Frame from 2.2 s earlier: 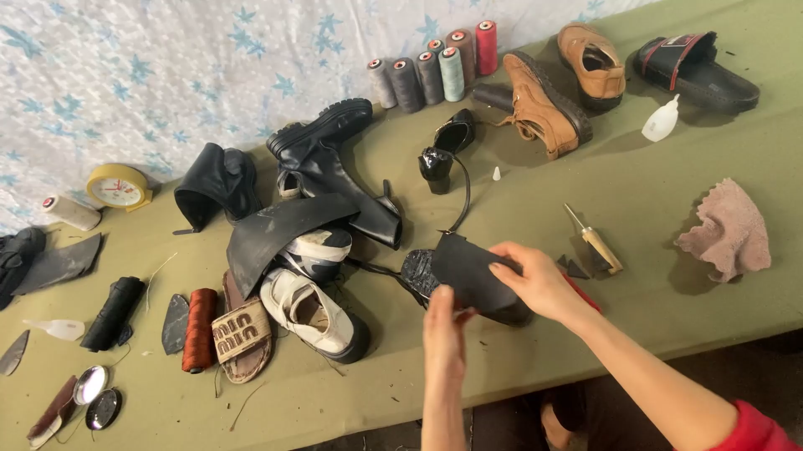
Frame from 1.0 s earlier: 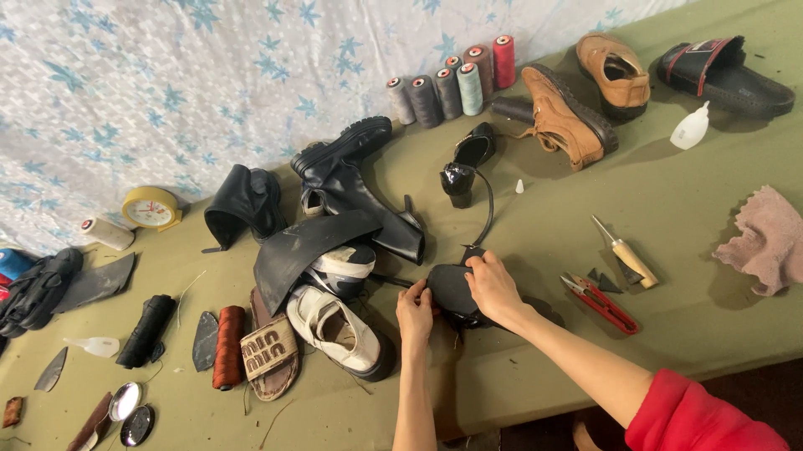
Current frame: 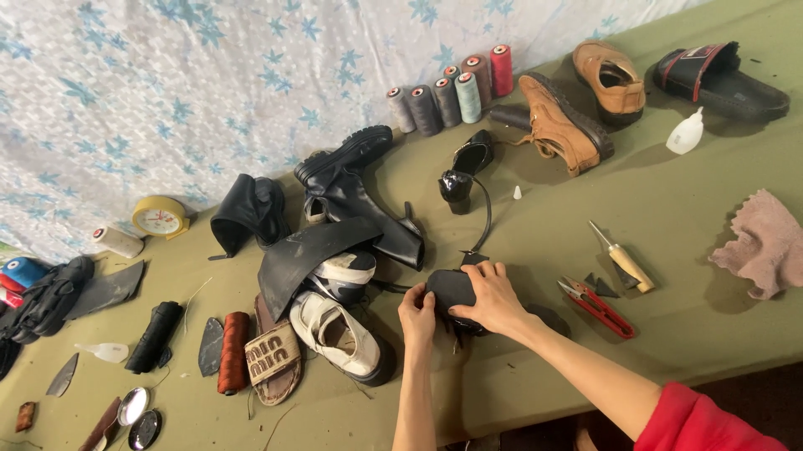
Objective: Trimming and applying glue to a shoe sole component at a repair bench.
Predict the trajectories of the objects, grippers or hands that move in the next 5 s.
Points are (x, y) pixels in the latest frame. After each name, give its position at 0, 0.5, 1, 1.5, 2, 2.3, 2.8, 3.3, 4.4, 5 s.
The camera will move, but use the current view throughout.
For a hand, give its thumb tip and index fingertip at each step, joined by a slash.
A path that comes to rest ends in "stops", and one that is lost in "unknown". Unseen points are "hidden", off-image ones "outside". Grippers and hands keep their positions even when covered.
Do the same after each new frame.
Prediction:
black block-heel sandal: (482, 321) (534, 319) (547, 320) (557, 330) (552, 340) (547, 331) (526, 300) (534, 313) (549, 354) (536, 321)
black rubber sole piece: (454, 291) (509, 295) (527, 299) (527, 289) (526, 290) (513, 297) (490, 301) (486, 295) (488, 307) (481, 297)
left hand: (429, 294)/(424, 287) (476, 296)/(472, 273) (491, 296)/(490, 275) (492, 271)/(479, 248) (496, 300)/(488, 265) (511, 284)/(508, 294) (466, 291)/(453, 282) (463, 280)/(461, 289) (490, 270)/(505, 280) (455, 278)/(447, 291)
right hand: (455, 309)/(465, 271) (500, 321)/(529, 268) (541, 308)/(543, 267) (538, 260)/(518, 259) (541, 268)/(519, 266) (527, 280)/(519, 266) (533, 304)/(518, 272) (516, 295)/(514, 304) (501, 289)/(499, 286) (543, 289)/(515, 287)

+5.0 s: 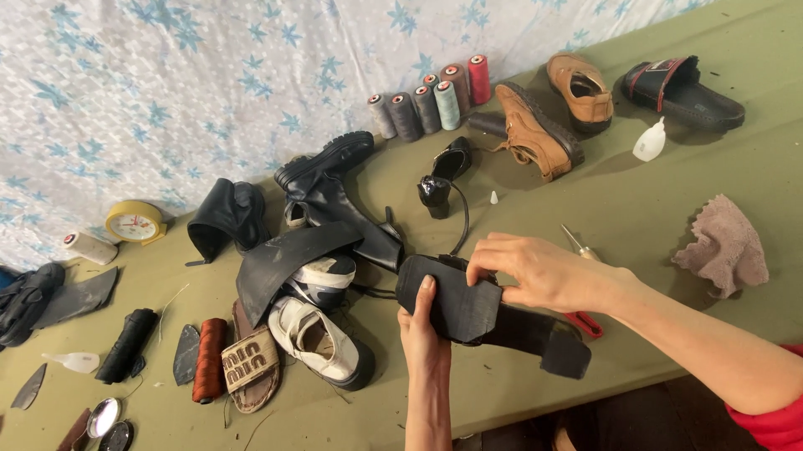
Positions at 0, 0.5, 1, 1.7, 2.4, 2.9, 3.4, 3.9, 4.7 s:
black block-heel sandal: (504, 322) (498, 308) (494, 306) (489, 300) (487, 302) (491, 306) (490, 307) (490, 309) (464, 306)
black rubber sole piece: (452, 299) (446, 289) (446, 289) (442, 294) (450, 294) (451, 300) (447, 301) (446, 303) (411, 310)
left hand: (427, 281)/(420, 295) (420, 271)/(418, 286) (421, 272)/(422, 285) (415, 279)/(415, 276) (432, 288)/(433, 286) (426, 282)/(436, 277) (466, 300)/(438, 274) (455, 300)/(447, 281) (429, 304)/(412, 293)
right hand: (510, 291)/(483, 289) (480, 276)/(475, 262) (482, 279)/(485, 273) (478, 288)/(470, 279) (490, 286)/(471, 277) (485, 290)/(484, 300) (480, 292)/(497, 305) (475, 292)/(493, 303) (555, 235)/(557, 236)

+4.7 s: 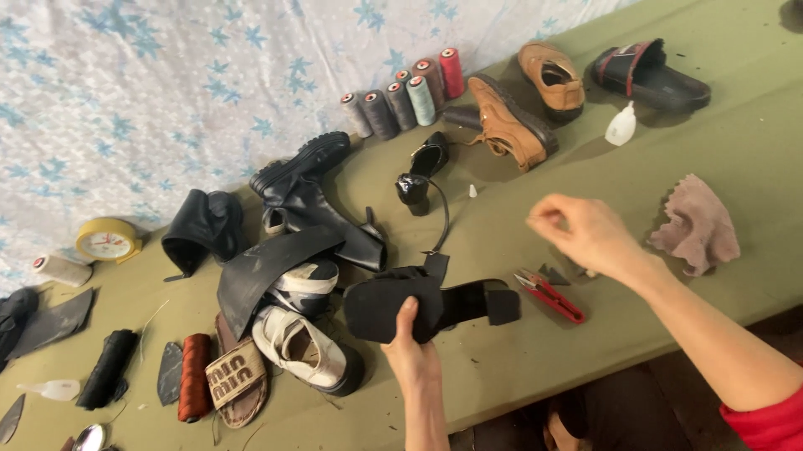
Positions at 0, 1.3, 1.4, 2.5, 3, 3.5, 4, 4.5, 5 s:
black block-heel sandal: (445, 302) (461, 308) (458, 306) (454, 299) (463, 310) (474, 311) (474, 306) (442, 293) (450, 292)
black rubber sole piece: (393, 309) (407, 317) (406, 316) (405, 308) (432, 310) (441, 311) (435, 309) (395, 302) (400, 304)
red thread snips: (552, 297) (549, 283) (547, 260) (482, 306) (485, 282) (486, 282) (494, 269) (469, 339) (467, 337)
left hand: (410, 302)/(394, 292) (429, 308)/(409, 297) (427, 305)/(406, 297) (422, 297)/(405, 290) (454, 304)/(438, 293) (462, 305)/(445, 291) (456, 303)/(439, 293) (410, 294)/(397, 295) (417, 293)/(412, 293)
right hand: (531, 224)/(533, 224) (547, 292)/(547, 295) (546, 280)/(539, 277) (478, 320)/(471, 322) (472, 294)/(477, 282) (473, 296)/(483, 294) (487, 280)/(483, 277) (472, 329)/(462, 348) (468, 330)/(455, 348)

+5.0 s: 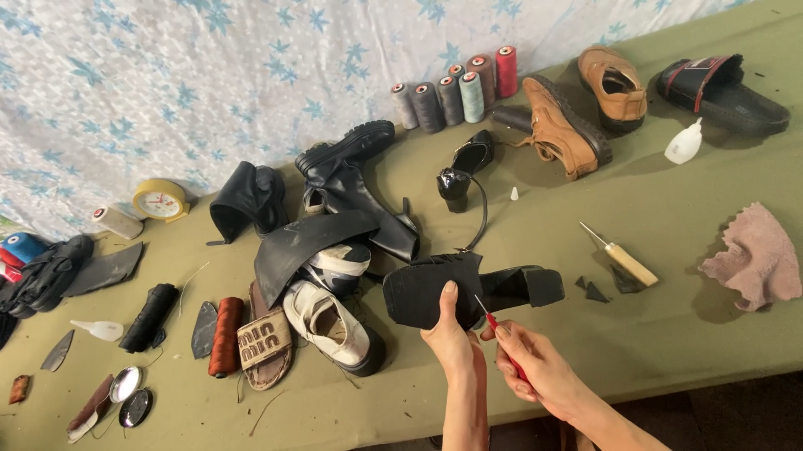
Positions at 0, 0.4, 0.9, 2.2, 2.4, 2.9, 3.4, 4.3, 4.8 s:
black block-heel sandal: (484, 289) (487, 289) (498, 288) (512, 286) (512, 287) (511, 286) (510, 285) (509, 289) (496, 289)
black rubber sole piece: (433, 294) (435, 291) (443, 292) (464, 289) (464, 290) (462, 290) (461, 292) (457, 291) (443, 291)
red thread snips: (502, 335) (499, 331) (500, 322) (519, 329) (519, 330) (516, 314) (522, 327) (509, 307) (542, 317)
left hand: (451, 286)/(445, 285) (447, 286)/(448, 292) (461, 284)/(464, 289) (482, 281)/(478, 276) (483, 283)/(477, 278) (480, 283)/(476, 277) (478, 283)/(469, 276) (474, 281)/(468, 278) (461, 283)/(446, 275)
right hand: (498, 329)/(482, 346) (500, 325)/(483, 342) (499, 319)/(490, 341) (520, 296)/(510, 347) (520, 298)/(513, 350) (519, 300)/(520, 351) (524, 303)/(517, 346) (515, 307)/(523, 343) (539, 308)/(518, 331)

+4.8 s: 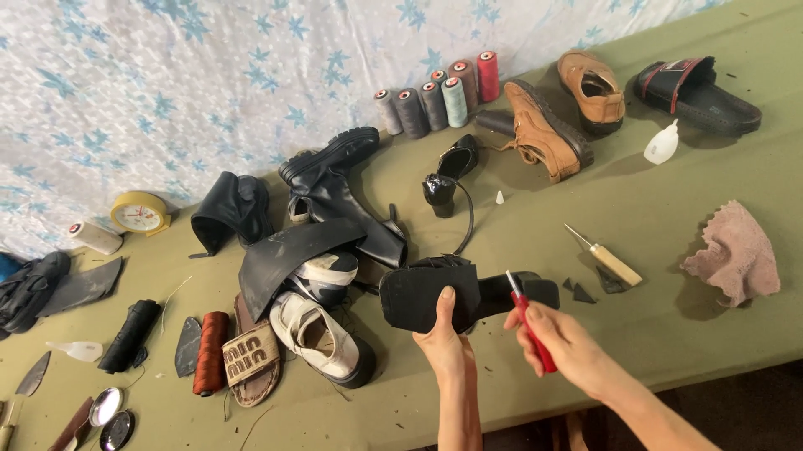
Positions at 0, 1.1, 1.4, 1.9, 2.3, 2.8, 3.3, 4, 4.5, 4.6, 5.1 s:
black rubber sole piece: (430, 298) (440, 297) (439, 295) (433, 299) (436, 299) (441, 298) (444, 298) (450, 298) (447, 298) (448, 297) (455, 296)
red thread snips: (529, 321) (498, 310) (492, 311) (492, 312) (493, 306) (494, 303) (494, 305) (502, 304) (501, 305) (500, 306) (508, 308)
left hand: (448, 290)/(433, 282) (459, 291)/(448, 285) (459, 291)/(450, 287) (452, 294)/(438, 283) (456, 296)/(443, 284) (460, 296)/(449, 284) (461, 296)/(452, 283) (468, 298)/(455, 285) (469, 299)/(456, 281) (468, 299)/(456, 284) (478, 299)/(462, 280)
right hand: (526, 312)/(506, 336) (501, 315)/(498, 332) (495, 318)/(504, 336) (489, 324)/(497, 327) (496, 314)/(504, 333) (491, 310)/(518, 334) (495, 313)/(524, 335) (503, 314)/(531, 336) (500, 313)/(525, 337) (501, 316)/(529, 338) (508, 317)/(532, 340)

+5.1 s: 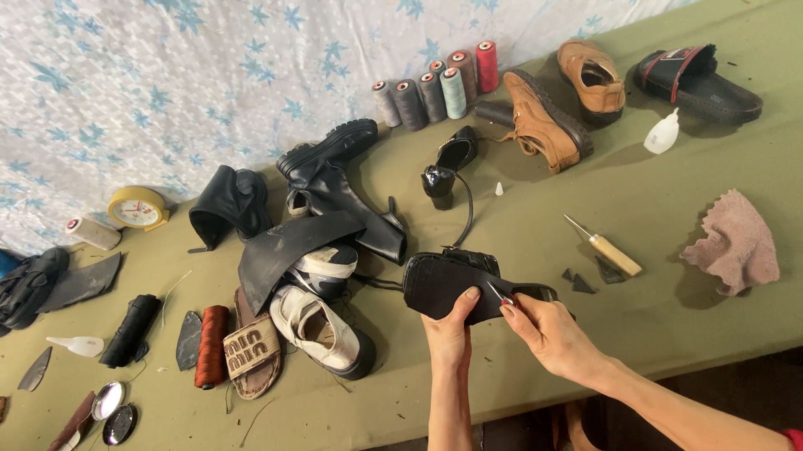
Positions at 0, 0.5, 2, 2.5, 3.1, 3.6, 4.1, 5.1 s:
black block-heel sandal: (489, 291) (489, 291) (485, 290) (483, 290) (483, 291) (482, 291) (483, 291) (507, 308)
red thread snips: (504, 299) (502, 297) (493, 296) (499, 292) (499, 292) (497, 291) (498, 292) (563, 253)
left hand: (475, 290)/(459, 272) (476, 289)/(463, 273) (476, 292)/(465, 275) (477, 293)/(466, 282) (477, 293)/(467, 273) (477, 295)/(464, 278) (484, 294)/(480, 277) (485, 283)/(461, 275)
right hand: (505, 308)/(528, 331) (500, 305)/(527, 328) (496, 304)/(516, 323) (502, 302)/(528, 326) (501, 300)/(515, 326) (501, 301)/(517, 326) (495, 300)/(522, 326) (560, 261)/(572, 284)

